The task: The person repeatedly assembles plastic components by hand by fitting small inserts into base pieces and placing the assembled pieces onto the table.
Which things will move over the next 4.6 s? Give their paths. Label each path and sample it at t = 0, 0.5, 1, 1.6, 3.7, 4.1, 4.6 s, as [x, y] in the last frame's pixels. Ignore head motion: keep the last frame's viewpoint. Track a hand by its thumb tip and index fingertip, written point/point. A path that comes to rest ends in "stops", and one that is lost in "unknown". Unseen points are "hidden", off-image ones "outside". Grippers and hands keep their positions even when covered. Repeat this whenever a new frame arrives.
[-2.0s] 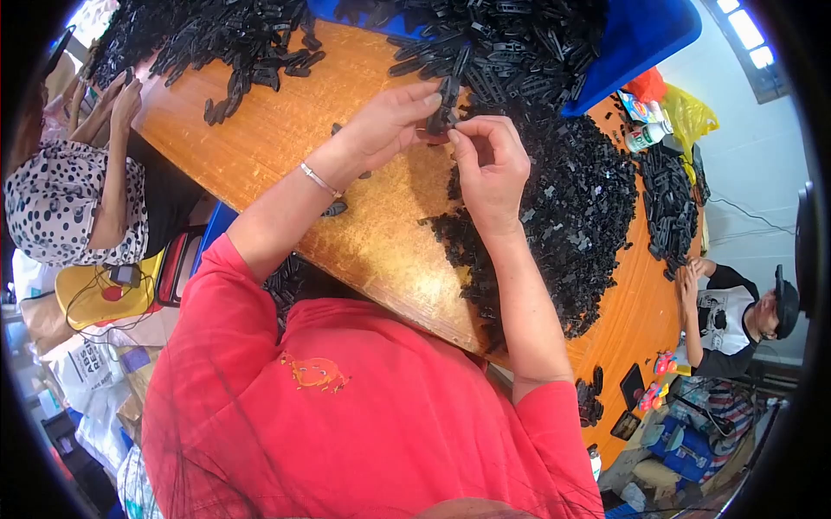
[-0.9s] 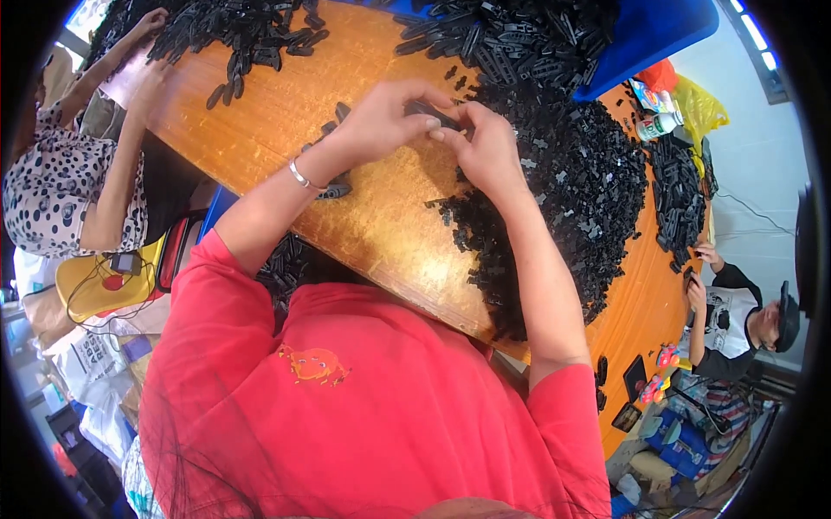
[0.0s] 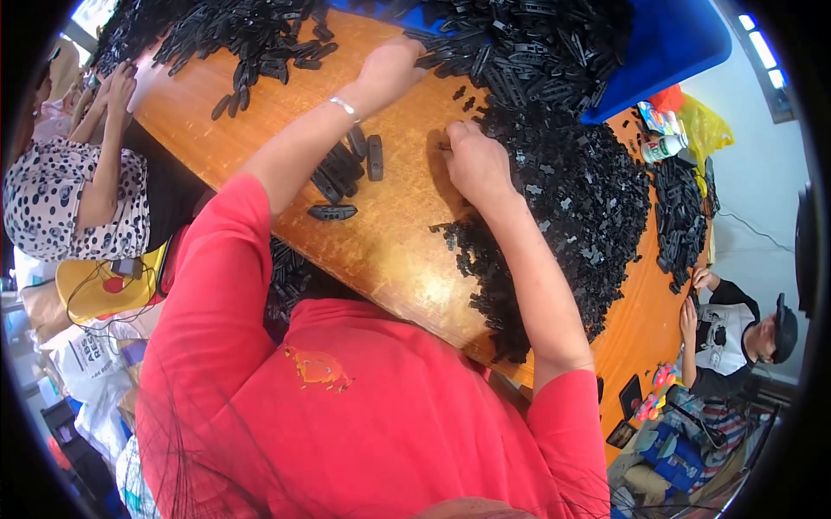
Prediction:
black oblong plastic base: [427, 61] [439, 96] [450, 123] [444, 137] [260, 132] stops
black oblong plastic base: hidden hidden hidden hidden [444, 85] [452, 109] [451, 120]
left hand: [422, 69]/[419, 53] [427, 90]/[439, 86] [429, 130]/[450, 115] [445, 156]/[459, 124] [438, 96]/[427, 80] [444, 116]/[445, 99] [451, 129]/[458, 110]
right hand: [458, 151]/[455, 143] [460, 139]/[467, 126] [470, 145]/[480, 142] [449, 154]/[460, 150] [450, 133]/[466, 133] [472, 128]/[480, 123] [467, 131]/[473, 127]

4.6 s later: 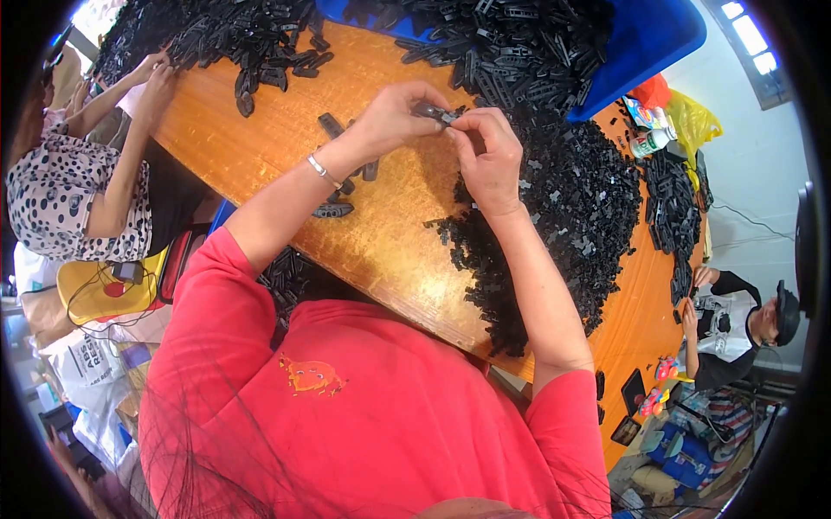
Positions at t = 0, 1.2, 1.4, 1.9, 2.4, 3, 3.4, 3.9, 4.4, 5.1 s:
black oblong plastic base: [436, 114] [323, 133] [332, 118] stops
black oblong plastic base: hidden hidden hidden [424, 55] [428, 78] [433, 93] [429, 112] [361, 137] hidden hidden
left hand: [440, 128]/[446, 110] [344, 125]/[352, 119] [385, 78]/[385, 70] [412, 63]/[406, 53] [428, 90]/[430, 75] [435, 108]/[443, 92] [436, 123]/[441, 109] [356, 143]/[367, 129] [433, 68]/[433, 52] [438, 86]/[436, 69]
right hand: [454, 129]/[460, 125] [448, 126]/[447, 117] [465, 111]/[461, 110] [446, 116]/[454, 108] [447, 99]/[465, 93] [451, 110]/[463, 101] [441, 130]/[454, 116] [387, 162]/[401, 147] [458, 132]/[462, 124] [443, 146]/[443, 143]

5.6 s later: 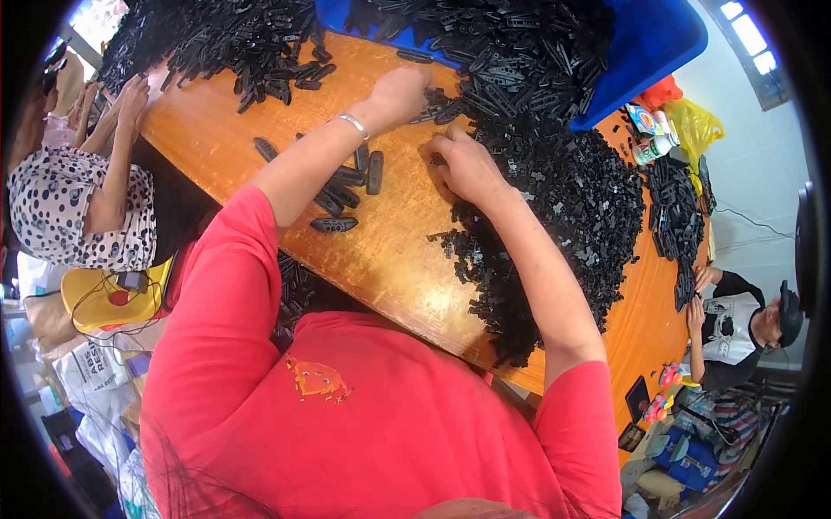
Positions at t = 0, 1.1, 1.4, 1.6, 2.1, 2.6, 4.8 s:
black oblong plastic base: [426, 108] [440, 113] [439, 128] [449, 127] [442, 120] [428, 133] hidden
black oblong plastic base: hidden hidden hidden hidden hidden [446, 113] [418, 144]
left hand: [422, 101]/[426, 86] [439, 126]/[446, 107] [441, 118]/[447, 112] [440, 120]/[456, 108] [438, 125]/[452, 100] [432, 155]/[436, 128] [416, 150]/[418, 138]
right hand: [443, 166]/[431, 154] [465, 132]/[466, 129] [464, 127]/[470, 123] [459, 124]/[466, 120] [452, 129]/[459, 123] [419, 165]/[442, 163] [423, 159]/[435, 146]

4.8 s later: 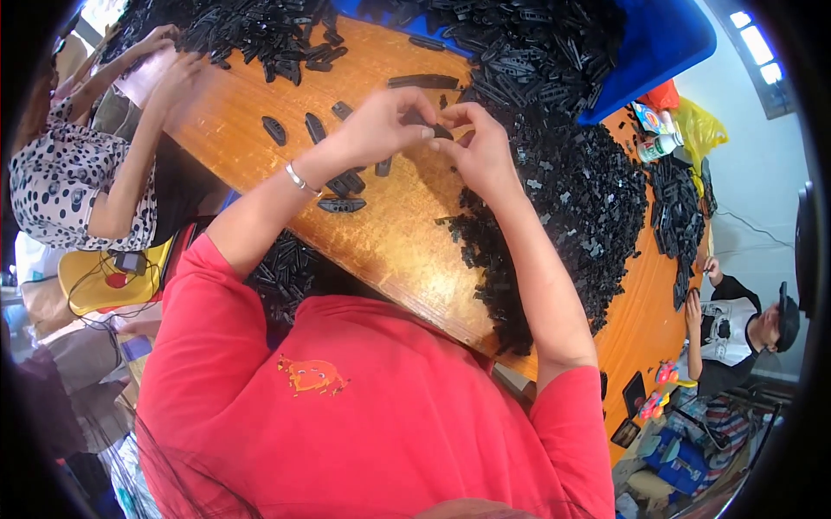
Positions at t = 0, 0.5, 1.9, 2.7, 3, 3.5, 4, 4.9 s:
black oblong plastic base: [430, 126] [374, 145] [379, 153] stops
black oblong plastic base: [439, 82] [439, 82] [428, 88] [428, 94] [426, 93] [396, 113] [415, 168] [452, 195]
left hand: [427, 133]/[430, 121] [381, 147]/[388, 133] [420, 84]/[432, 80] [425, 101]/[434, 83] [427, 102]/[435, 83] [400, 127]/[407, 113] [431, 109]/[424, 99] [443, 112]/[441, 99]
right hand: [433, 143]/[446, 129] [434, 145]/[441, 140] [438, 104]/[455, 102] [440, 100]/[449, 96] [435, 109]/[445, 105] [385, 146]/[411, 136] [487, 118]/[485, 115] [476, 115]/[478, 106]

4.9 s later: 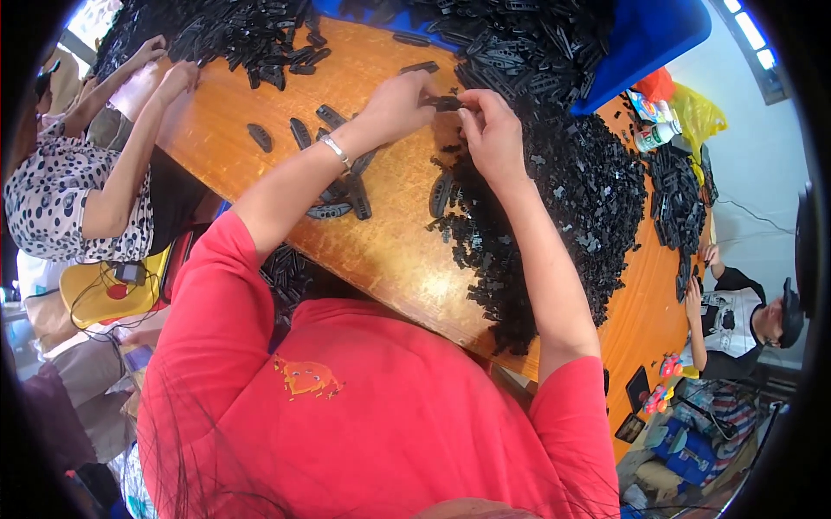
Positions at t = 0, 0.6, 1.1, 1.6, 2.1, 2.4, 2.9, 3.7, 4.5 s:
black oblong plastic base: [260, 138] [260, 138] [260, 138] [260, 138] [260, 138] [260, 138] [260, 138] [260, 138] [276, 149]
black oblong plastic base: [441, 103] [433, 94] [431, 95] [429, 112] [468, 127] [467, 151] [364, 158] hidden hidden
black slotted plastic base: [330, 210] [330, 210] [330, 210] [330, 210] [330, 210] [330, 210] [330, 210] [274, 245] hidden
left hand: [430, 110]/[428, 96] [433, 108]/[438, 88] [438, 109]/[443, 88] [433, 120]/[437, 106] [450, 168]/[442, 125] [430, 192]/[438, 165] [344, 141]/[344, 109] [271, 182]/[265, 158] [201, 210]/[213, 211]
right hand: [463, 111]/[465, 102] [463, 112]/[463, 104] [456, 112]/[457, 104] [440, 128]/[450, 117] [471, 142]/[481, 133] [467, 169]/[478, 161] [356, 175]/[374, 148] [279, 202]/[290, 160] [274, 160]/[265, 150]

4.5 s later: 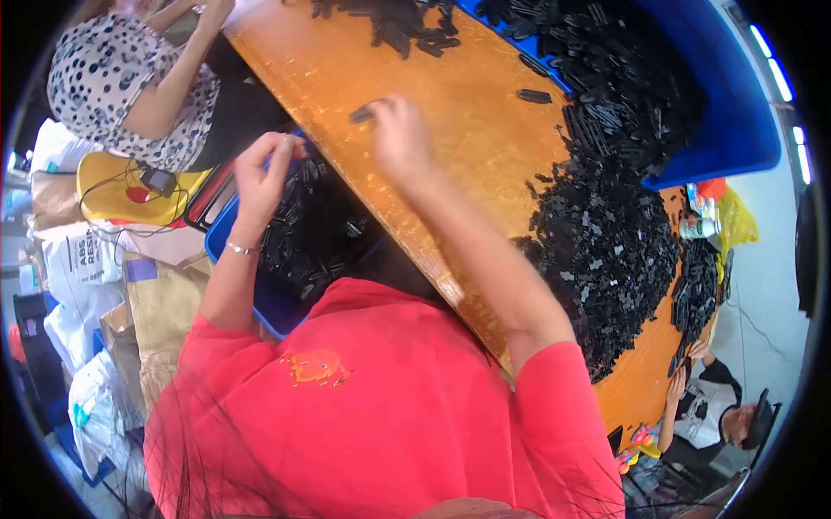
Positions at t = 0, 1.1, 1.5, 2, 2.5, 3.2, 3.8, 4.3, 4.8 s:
black oblong plastic base: [534, 96] [536, 95] [542, 138] [550, 168] [555, 183] [517, 187] [451, 126] [449, 157] [449, 157]
small black plastic insert: hidden hidden [562, 164] [566, 181] hidden hidden hidden hidden hidden
left hand: [287, 142]/[298, 148] [531, 99]/[537, 85] [536, 128]/[543, 126] [538, 154]/[550, 149] [547, 184]/[560, 159] [516, 202]/[525, 186] [443, 136]/[445, 124] [553, 132]/[580, 124] [565, 125]/[587, 130]
right hand: [377, 123]/[369, 109] [525, 194]/[528, 190] [558, 180]/[568, 178] [566, 198]/[575, 195] [561, 196]/[571, 193] [494, 208]/[510, 210] [542, 180]/[541, 176] [517, 201]/[521, 194] [519, 204]/[519, 196]

